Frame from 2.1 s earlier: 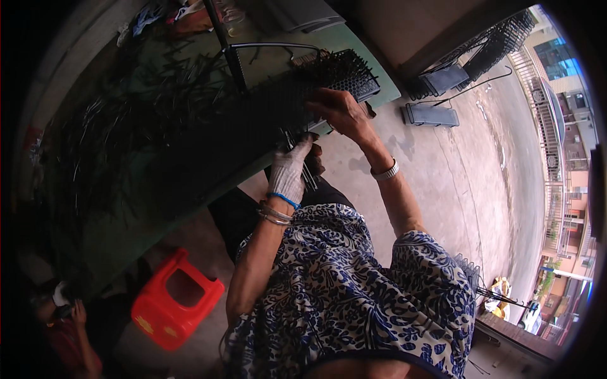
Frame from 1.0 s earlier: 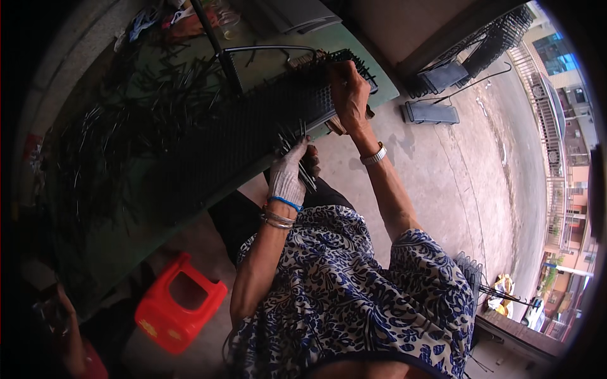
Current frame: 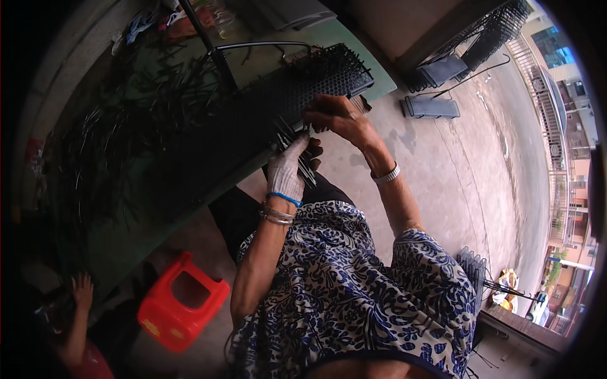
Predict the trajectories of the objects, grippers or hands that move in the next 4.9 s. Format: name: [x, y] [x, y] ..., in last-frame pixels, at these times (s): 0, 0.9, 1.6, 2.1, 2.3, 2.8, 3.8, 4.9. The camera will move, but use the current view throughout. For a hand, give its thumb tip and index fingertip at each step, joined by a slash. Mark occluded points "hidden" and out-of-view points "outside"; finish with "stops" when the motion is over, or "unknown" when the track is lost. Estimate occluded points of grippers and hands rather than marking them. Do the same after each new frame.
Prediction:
left hand: [304, 133]/[308, 133] [298, 133]/[301, 133] [301, 128]/[308, 135] [301, 135]/[308, 134] [303, 137]/[309, 137] [309, 143]/[310, 139] [294, 123]/[306, 126] [294, 127]/[301, 130]
right hand: [308, 115]/[306, 115] [334, 68]/[336, 66] [323, 75]/[321, 67] [325, 82]/[327, 74] [304, 129]/[303, 125] [313, 114]/[311, 117] [324, 67]/[323, 64] [295, 106]/[294, 104]

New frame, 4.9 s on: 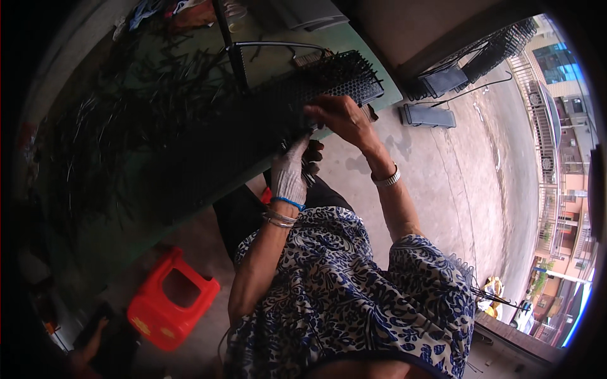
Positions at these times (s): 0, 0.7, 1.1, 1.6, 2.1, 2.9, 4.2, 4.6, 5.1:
left hand: [306, 132]/[311, 135] [305, 130]/[307, 129] [310, 134]/[315, 134] [307, 134]/[313, 135] [310, 134]/[317, 135] [318, 141]/[321, 140] [313, 136]/[318, 134] [305, 136]/[313, 136] [311, 131]/[319, 136]
right hand: [308, 110]/[306, 108] [336, 92]/[333, 91] [331, 69]/[332, 62] [320, 81]/[314, 71] [312, 119]/[309, 115] [324, 108]/[327, 118] [345, 74]/[347, 74] [336, 78]/[336, 75] [328, 80]/[326, 72]

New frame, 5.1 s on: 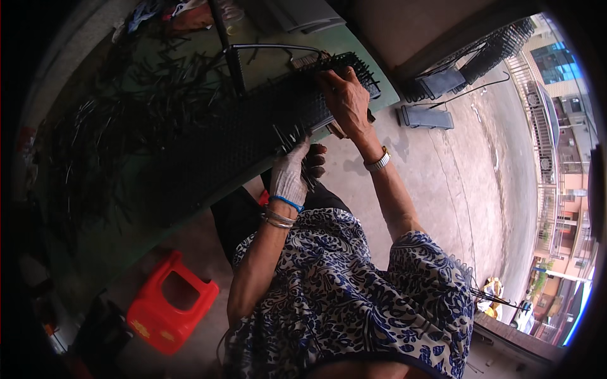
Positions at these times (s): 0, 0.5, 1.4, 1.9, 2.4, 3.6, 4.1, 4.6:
bunch of thin black metal rods: [298, 153] [298, 155] [295, 157] [296, 158] [298, 160] [294, 162] [293, 158] [287, 162]
right hand: [323, 82]/[321, 74] [325, 82]/[324, 74] [323, 76]/[323, 73] [318, 77]/[318, 70] [324, 77]/[326, 73] [310, 117]/[310, 113] [315, 116]/[308, 117] [322, 100]/[321, 100]

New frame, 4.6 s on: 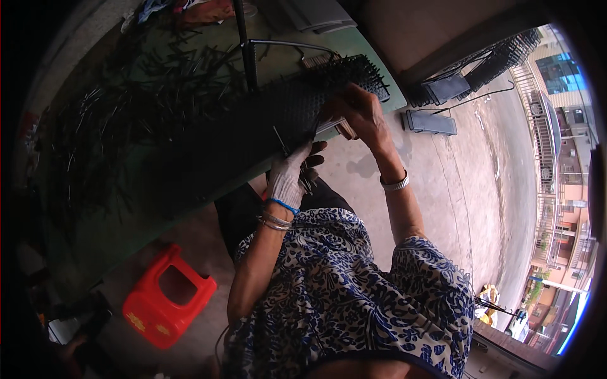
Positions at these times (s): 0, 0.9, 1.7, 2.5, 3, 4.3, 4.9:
left hand: [308, 139]/[313, 137] [306, 137]/[314, 139] [306, 133]/[314, 135] [309, 134]/[318, 139] [299, 130]/[309, 134] [308, 137]/[316, 139] [311, 135]/[316, 137]
right hand: [333, 100]/[331, 99] [316, 71]/[315, 65] [305, 117]/[303, 112] [317, 116]/[312, 114] [333, 92]/[332, 91] [324, 78]/[324, 73] [317, 123]/[312, 122]

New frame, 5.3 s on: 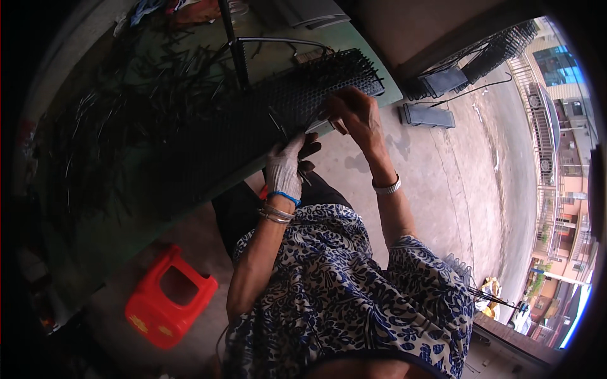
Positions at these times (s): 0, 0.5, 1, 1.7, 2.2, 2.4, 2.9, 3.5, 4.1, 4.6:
bunch of thin black metal rods: [289, 147] [298, 159] [300, 159] [300, 159] [295, 155] [297, 151] [294, 147] [293, 158] [257, 148] [135, 207]
left hand: [302, 131]/[306, 131] [304, 131]/[309, 130] [304, 134]/[309, 132] [303, 136]/[307, 135] [301, 132]/[308, 132] [305, 133]/[311, 131] [307, 137]/[309, 139] [296, 131]/[305, 131] [261, 138]/[274, 135] [139, 204]/[142, 199]
right hand: [328, 104]/[326, 106] [337, 75]/[339, 73] [336, 76]/[334, 75] [328, 80]/[323, 77] [305, 115]/[302, 109] [310, 115]/[304, 110] [310, 113]/[300, 111] [321, 67]/[317, 63] [309, 71]/[306, 65] [302, 113]/[304, 120]

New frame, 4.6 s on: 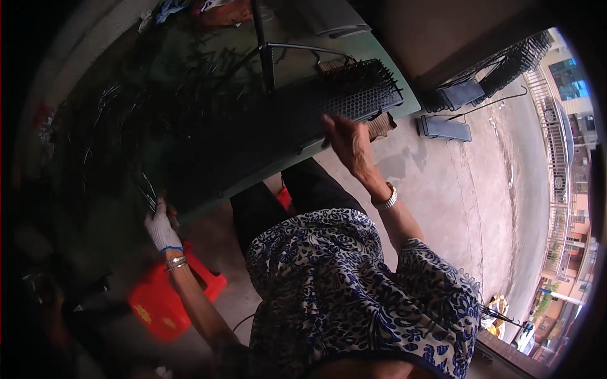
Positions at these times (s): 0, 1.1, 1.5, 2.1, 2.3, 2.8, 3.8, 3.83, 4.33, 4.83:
bunch of thin black metal rods: [152, 199] [258, 171] [315, 167] [314, 160] [312, 160] [307, 165] [311, 156] [311, 156] [311, 165] [307, 169]
single thin black metal rod: hidden hidden [323, 156] [323, 149] [322, 150] [331, 143] [330, 143] [330, 142] hidden hidden
left hand: [156, 197]/[160, 193] [267, 170]/[280, 164] [325, 170]/[335, 172] [319, 158]/[333, 162] [315, 151]/[324, 154] [317, 159]/[325, 162] [328, 151]/[329, 158] [327, 151]/[329, 158] [307, 139]/[320, 138] [304, 149]/[314, 150]
right hand: [324, 120]/[325, 127] [333, 122]/[322, 130] [324, 137]/[323, 141] [330, 133]/[327, 133] [331, 129]/[328, 130] [347, 117]/[342, 121] [339, 124]/[339, 129] [339, 124]/[339, 129] [357, 85]/[357, 82] [339, 84]/[339, 78]

